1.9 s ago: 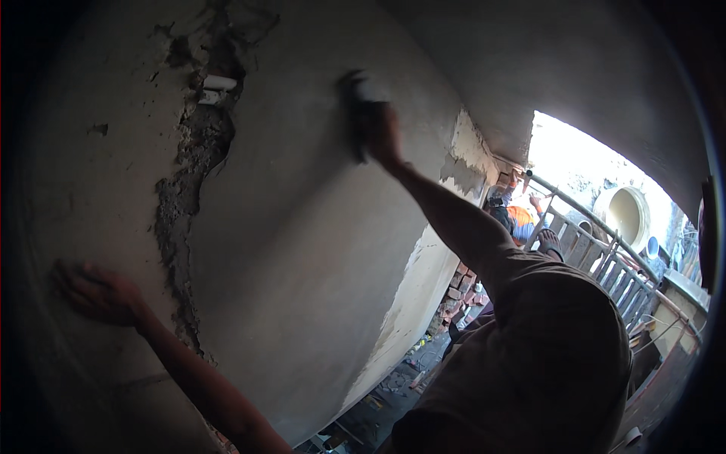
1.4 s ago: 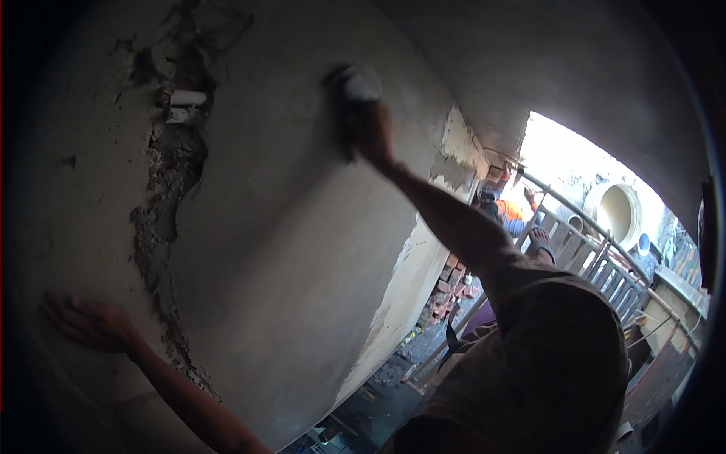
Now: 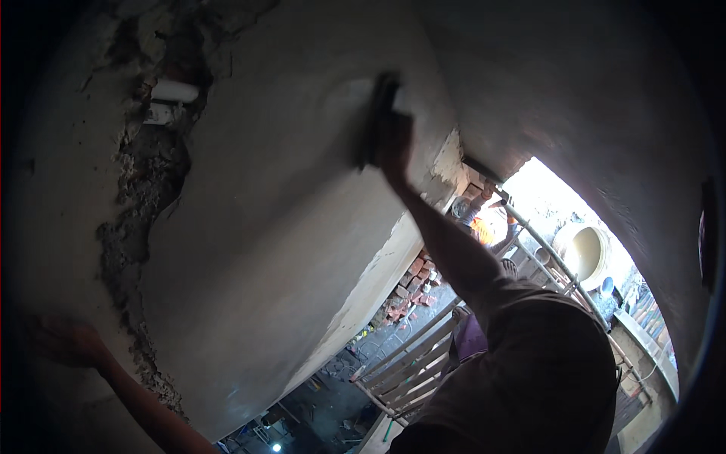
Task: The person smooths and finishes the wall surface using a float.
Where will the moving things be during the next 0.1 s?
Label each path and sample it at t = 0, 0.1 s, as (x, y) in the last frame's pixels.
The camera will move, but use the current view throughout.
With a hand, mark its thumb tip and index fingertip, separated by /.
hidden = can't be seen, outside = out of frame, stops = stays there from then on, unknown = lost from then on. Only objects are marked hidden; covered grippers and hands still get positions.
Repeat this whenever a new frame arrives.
dark rectangular plastering float: (379, 119) (348, 143)
right hand: (373, 120)/(385, 115) (357, 134)/(369, 127)

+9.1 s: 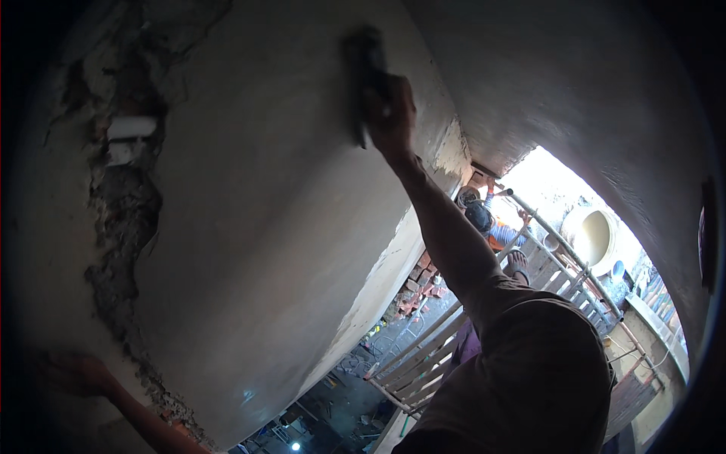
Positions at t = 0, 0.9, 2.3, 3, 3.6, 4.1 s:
dark rectangular plastering float: (366, 85) (216, 87) (366, 84) (263, 108) outside outside
right hand: (362, 95)/(373, 86) (266, 98)/(263, 74) (353, 93)/(367, 84) (286, 112)/(299, 90) (314, 20)/outside (315, 21)/outside

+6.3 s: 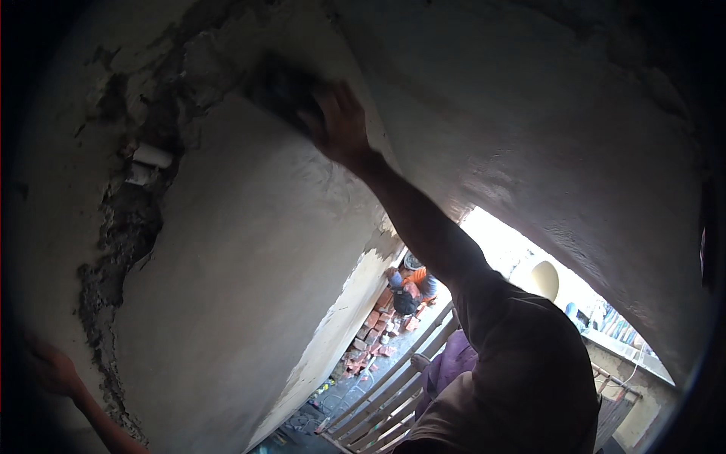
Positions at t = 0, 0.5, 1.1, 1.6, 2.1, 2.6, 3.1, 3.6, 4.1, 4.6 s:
dark rectangular plastering float: (288, 95) (334, 114) (361, 118) (342, 78) (275, 115) (306, 167) (337, 167) (321, 153) (332, 125) (332, 119)
right hand: (307, 110)/(320, 91) (338, 121)/(348, 102) (359, 119)/(371, 100) (346, 86)/(360, 61) (299, 133)/(310, 98) (309, 176)/(322, 148) (328, 174)/(339, 152) (321, 162)/(334, 138) (328, 134)/(343, 111) (336, 125)/(350, 103)

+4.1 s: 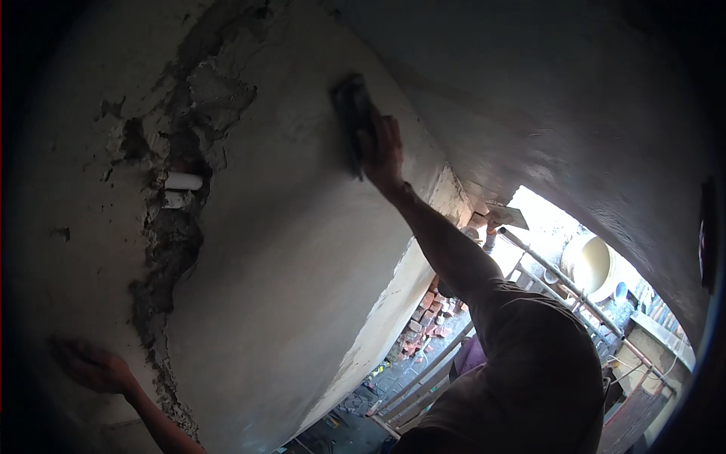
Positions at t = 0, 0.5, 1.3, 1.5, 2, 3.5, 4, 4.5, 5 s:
dark rectangular plastering float: (356, 123) (355, 116) (303, 63) (344, 159) (329, 154) (292, 199) (281, 196) (243, 137) (261, 117)
right hand: (354, 132)/(365, 107) (360, 122)/(370, 98) (319, 79)/(327, 48) (345, 164)/(354, 137) (328, 167)/(337, 136) (303, 203)/(301, 173) (296, 195)/(293, 164) (283, 143)/(279, 110) (279, 115)/(282, 77)

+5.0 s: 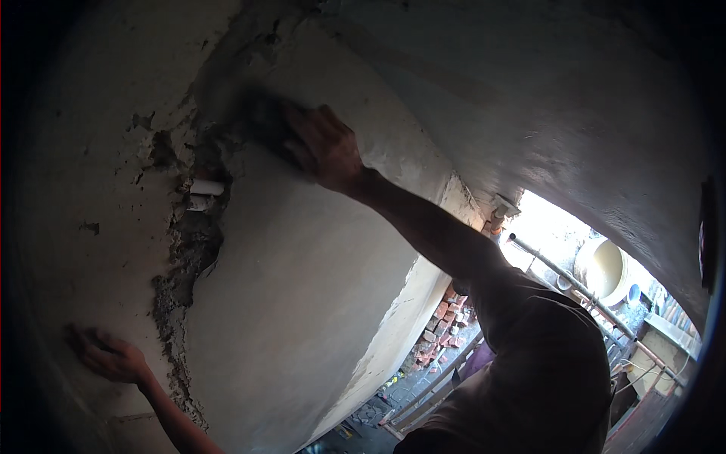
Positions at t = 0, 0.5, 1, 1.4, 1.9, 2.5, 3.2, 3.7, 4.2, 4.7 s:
dark rectangular plastering float: (278, 129) (288, 141) (279, 174) (311, 167) (338, 167) (306, 176) (320, 68) (397, 188) (402, 182) (400, 178)
right hand: (294, 128)/(296, 94) (305, 145)/(307, 113) (292, 179)/(292, 143) (316, 174)/(322, 139) (343, 170)/(352, 141) (323, 180)/(326, 150) (334, 89)/(334, 58) (391, 190)/(401, 172) (399, 184)/(409, 166) (397, 182)/(406, 164)

